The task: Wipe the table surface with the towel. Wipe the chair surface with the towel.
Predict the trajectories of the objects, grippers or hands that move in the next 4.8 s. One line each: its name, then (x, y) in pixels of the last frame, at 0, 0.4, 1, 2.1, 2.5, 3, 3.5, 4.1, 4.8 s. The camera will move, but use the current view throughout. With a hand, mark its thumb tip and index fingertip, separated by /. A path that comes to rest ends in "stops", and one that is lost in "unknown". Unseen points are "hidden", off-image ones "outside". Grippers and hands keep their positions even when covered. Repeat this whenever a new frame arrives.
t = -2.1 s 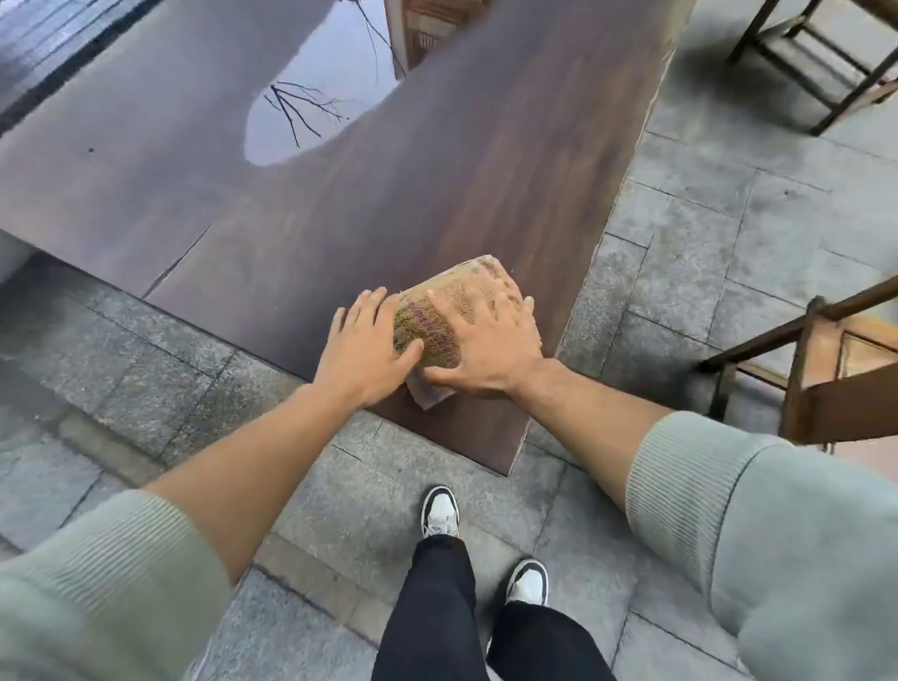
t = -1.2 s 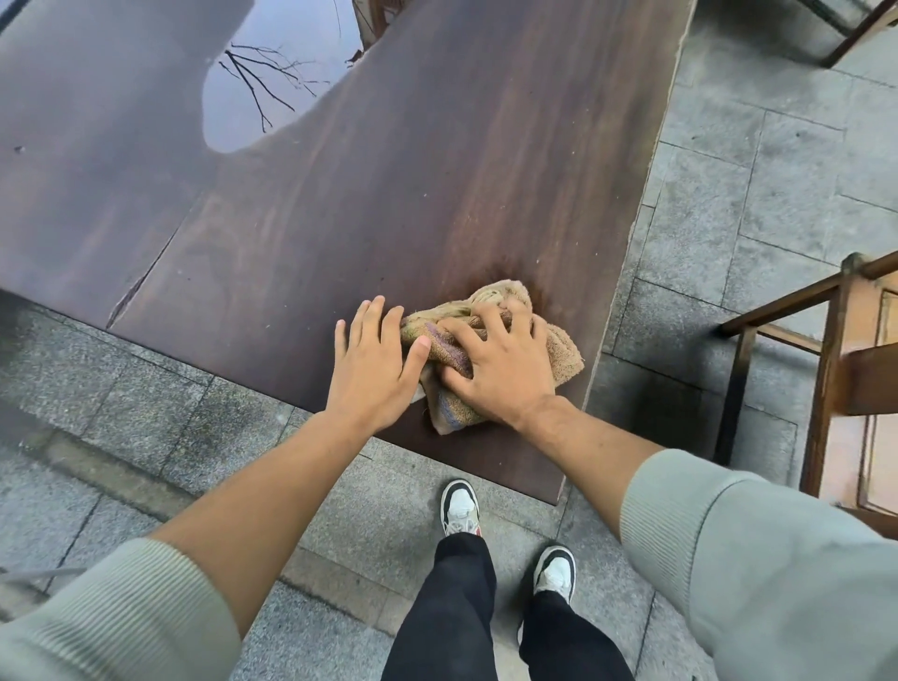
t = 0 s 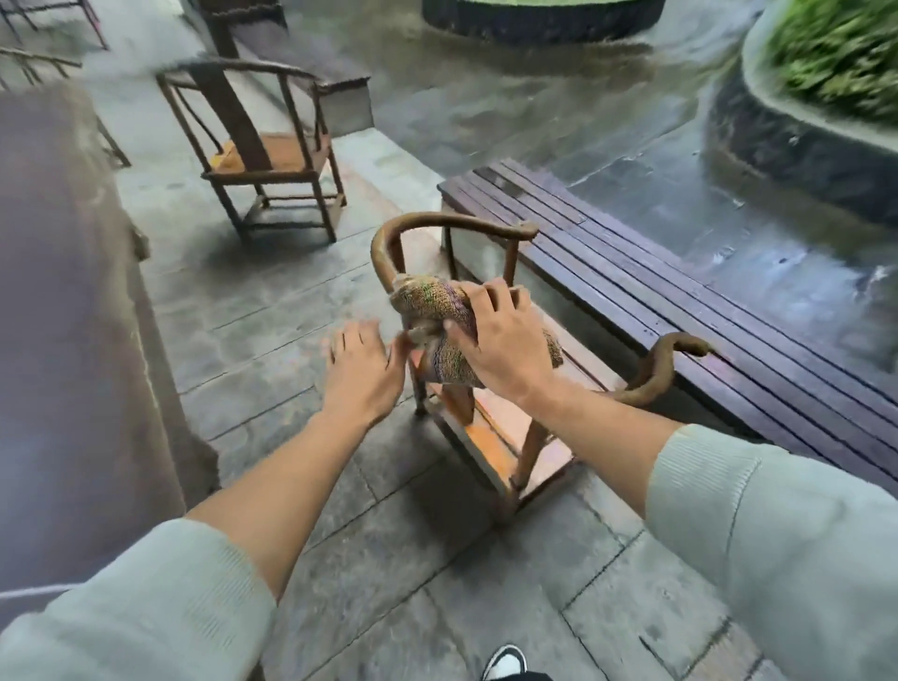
beige striped towel: (452, 329) (579, 378) (640, 385) (709, 337) (675, 345) (653, 390) (593, 391) (482, 324) (413, 252)
left hand: (401, 334)/(377, 330) (557, 313)/(549, 312) (608, 320)/(606, 326) (680, 327)/(675, 334) (645, 360)/(631, 361) (596, 353)/(580, 356) (490, 312)/(468, 303) (453, 282)/(436, 294) (420, 222)/(411, 237)
right hand: (450, 323)/(469, 296) (582, 369)/(593, 363) (654, 382)/(668, 375) (724, 330)/(734, 341) (673, 337)/(682, 334) (661, 379)/(659, 378) (591, 415)/(593, 366) (469, 346)/(483, 303) (391, 258)/(420, 251)

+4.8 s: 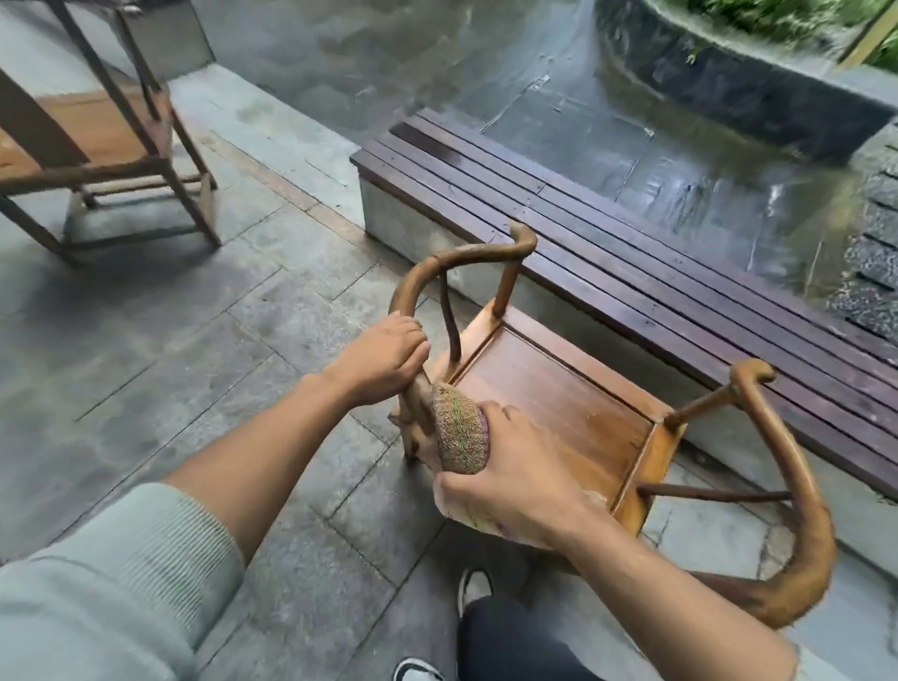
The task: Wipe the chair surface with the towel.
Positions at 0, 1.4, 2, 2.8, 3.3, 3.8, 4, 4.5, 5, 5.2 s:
beige striped towel: (462, 433) (456, 252) (523, 239) (534, 220) (557, 268) (532, 403) (570, 453) (584, 532) (599, 492) (628, 528)
left hand: (429, 342)/(413, 360) (459, 208)/(480, 232) (512, 226)/(544, 233) (518, 219)/(519, 219) (553, 224)/(549, 229) (574, 340)/(575, 346) (583, 380)/(594, 389) (586, 429)/(608, 439) (595, 427)/(600, 434) (601, 430)/(607, 442)
right hand: (436, 470)/(463, 416) (437, 243)/(473, 263) (506, 232)/(531, 249) (517, 209)/(537, 217) (575, 256)/(578, 276) (543, 398)/(545, 424) (568, 445)/(578, 474) (580, 515)/(577, 549) (594, 488)/(611, 509) (631, 524)/(643, 551)

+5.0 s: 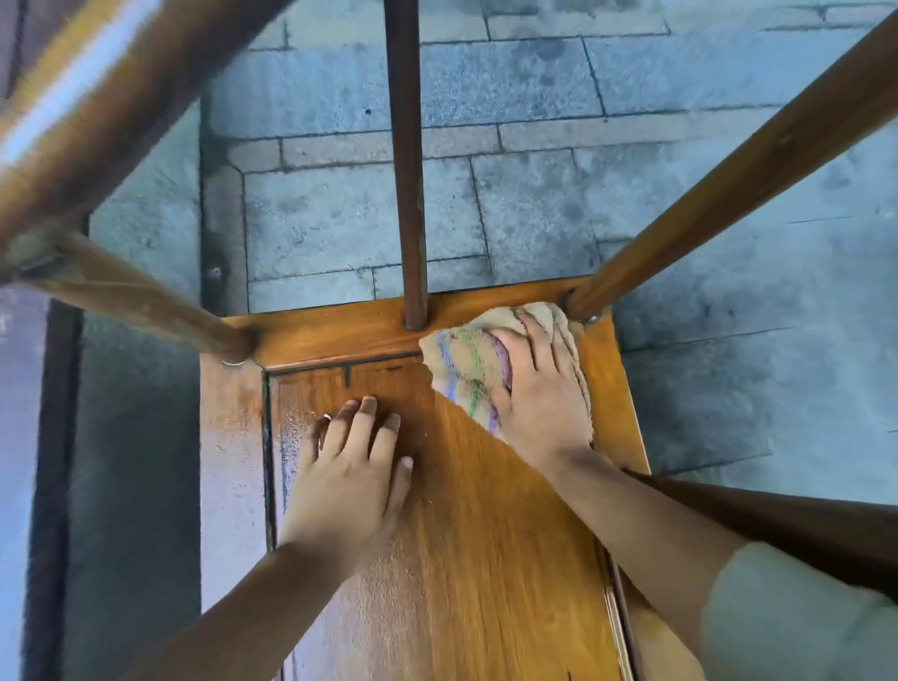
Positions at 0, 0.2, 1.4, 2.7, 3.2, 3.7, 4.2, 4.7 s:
beige striped towel: (494, 365) (503, 292) (326, 375) (282, 619) (287, 537) outside outside outside
left hand: (402, 461)/(386, 434) (403, 450)/(392, 413) (159, 620)/(161, 614) (89, 657)/outside outside outside outside outside
right hand: (497, 377)/(501, 331) (499, 292)/(517, 255) (279, 403)/(290, 351) outside/(221, 645) (261, 595)/(249, 533) outside outside outside

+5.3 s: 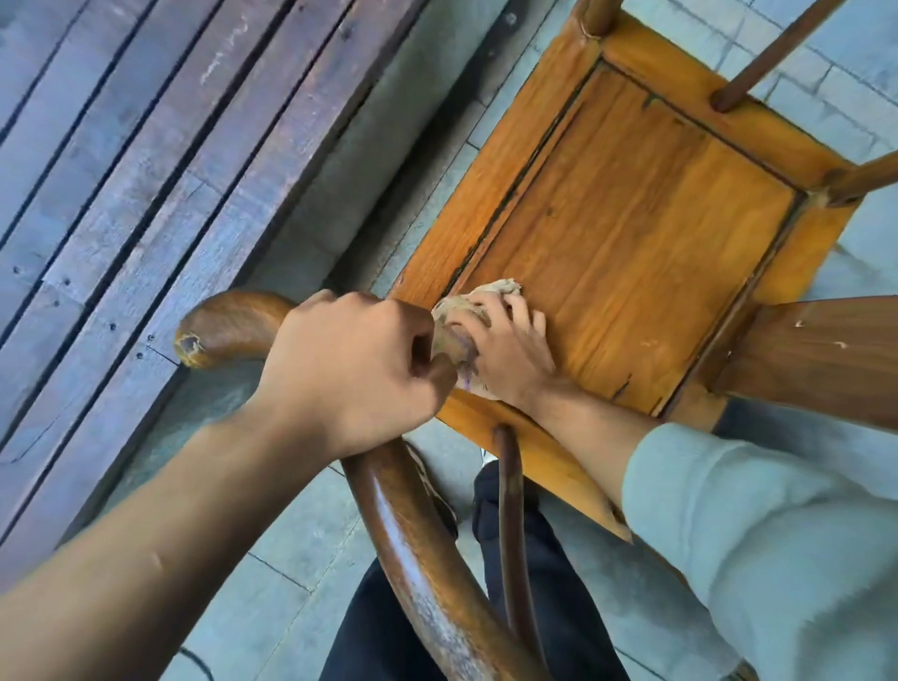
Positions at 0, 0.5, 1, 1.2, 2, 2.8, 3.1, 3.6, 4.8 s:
beige striped towel: (474, 330) (550, 437) (457, 392) (484, 388) (639, 419) (616, 367) (699, 454) (681, 451) (702, 277)
left hand: (443, 359)/(403, 357) (480, 344)/(414, 365) (471, 343)/(410, 369) (456, 357)/(413, 365) (556, 388)/(555, 359) (563, 330)/(615, 248) (553, 300)/(614, 215) (553, 293)/(617, 223) (577, 278)/(622, 198)
right hand: (470, 355)/(455, 324) (559, 451)/(540, 415) (433, 433)/(416, 396) (486, 407)/(473, 369) (647, 422)/(658, 384) (580, 351)/(611, 338) (700, 461)/(700, 484) (760, 440)/(741, 449) (687, 267)/(720, 269)

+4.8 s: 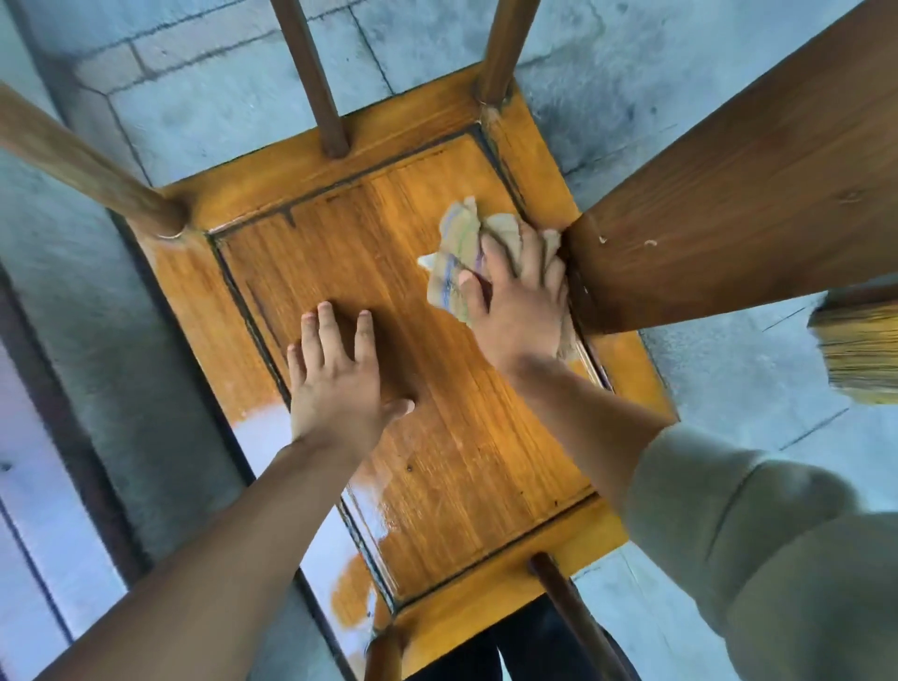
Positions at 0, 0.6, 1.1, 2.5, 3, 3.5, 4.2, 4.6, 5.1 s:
beige striped towel: (488, 267) (523, 128) (402, 316) (260, 363) (346, 546) outside hidden hidden hidden
left hand: (417, 396)/(360, 305) (407, 322)/(351, 240) (310, 419)/(298, 409) (271, 572)/(287, 585) (169, 673)/outside outside unknown
right hand: (470, 278)/(489, 242) (527, 101)/(562, 104) (386, 354)/(368, 326) (217, 384)/(208, 346) (311, 548)/(294, 508) outside unknown

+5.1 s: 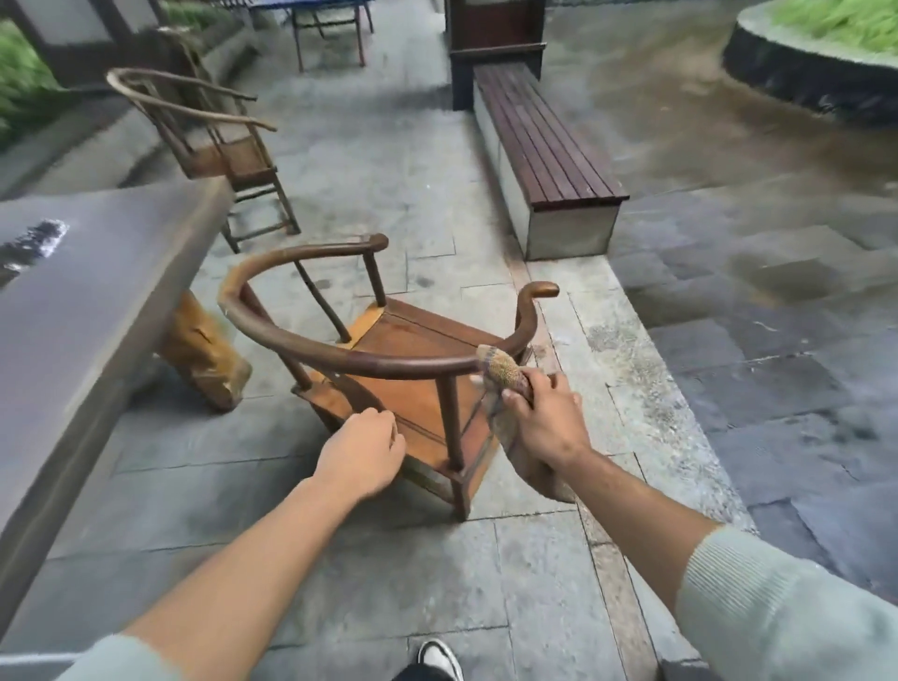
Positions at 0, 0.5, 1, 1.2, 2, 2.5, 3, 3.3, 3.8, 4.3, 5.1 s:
beige striped towel: (516, 414) (501, 327) (508, 283) (515, 277) (511, 286) (505, 317) (498, 299) (506, 310) (441, 334) (360, 329) (267, 323)
left hand: (403, 428)/(393, 439) (460, 330)/(452, 335) (526, 310)/(513, 316) (525, 314)/(513, 308) (514, 306)/(498, 324) (450, 330)/(428, 355) (443, 326)/(422, 353) (448, 329)/(431, 360) (398, 363)/(389, 360) (280, 356)/(287, 345) (237, 322)/(246, 313)
right hand: (508, 388)/(516, 370) (499, 322)/(503, 315) (506, 287)/(514, 278) (515, 278)/(524, 274) (504, 295)/(515, 289) (501, 328)/(511, 310) (507, 311)/(508, 295) (496, 322)/(514, 306) (440, 333)/(447, 328) (335, 333)/(357, 320) (244, 342)/(272, 309)

